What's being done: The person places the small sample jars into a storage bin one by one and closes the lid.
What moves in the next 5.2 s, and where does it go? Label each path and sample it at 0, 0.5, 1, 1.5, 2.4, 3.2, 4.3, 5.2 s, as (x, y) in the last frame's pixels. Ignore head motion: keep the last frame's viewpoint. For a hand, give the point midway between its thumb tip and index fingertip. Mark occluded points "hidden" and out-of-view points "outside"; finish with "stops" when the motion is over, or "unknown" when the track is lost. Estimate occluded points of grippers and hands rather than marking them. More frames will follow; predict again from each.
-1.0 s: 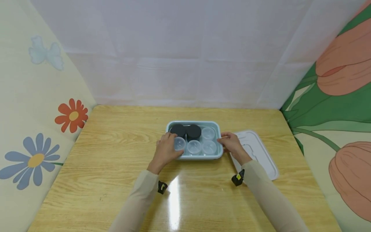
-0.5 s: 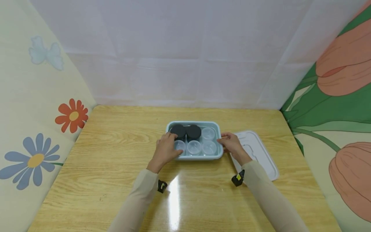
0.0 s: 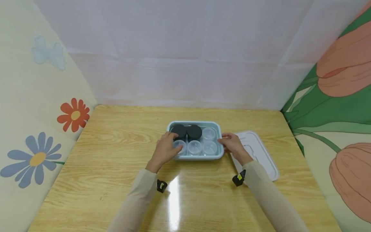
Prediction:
white plastic bin lid: (256, 157) (256, 157) (256, 157) (256, 157) (256, 157) (250, 157) (247, 160) (246, 161)
left hand: (174, 141) (172, 140) (170, 142) (176, 148) (203, 165) (221, 177) (230, 180) (235, 188)
right hand: (213, 138) (218, 138) (221, 140) (230, 139) (243, 135) (246, 134) (247, 138) (240, 134)

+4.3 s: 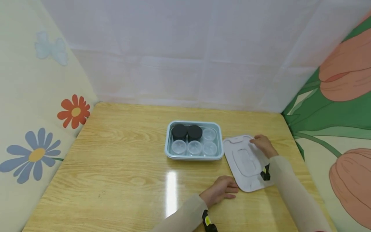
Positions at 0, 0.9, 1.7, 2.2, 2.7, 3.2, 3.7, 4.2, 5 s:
white plastic bin lid: (247, 162) (246, 163) (246, 164) (246, 163) (249, 162) (253, 160) (249, 156) (237, 150) (218, 144)
left hand: (229, 181) (233, 190) (228, 186) (221, 182) (223, 179) (225, 176) (218, 168) (202, 156) (177, 142)
right hand: (247, 139) (240, 135) (245, 140) (251, 140) (256, 139) (260, 135) (260, 133) (256, 132) (244, 132)

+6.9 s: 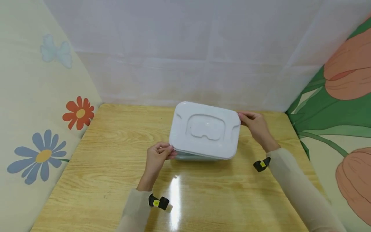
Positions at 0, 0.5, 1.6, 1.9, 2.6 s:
white plastic bin lid: (205, 130) (200, 134) (199, 138) stops
right hand: (230, 114) (219, 116) (215, 122) stops

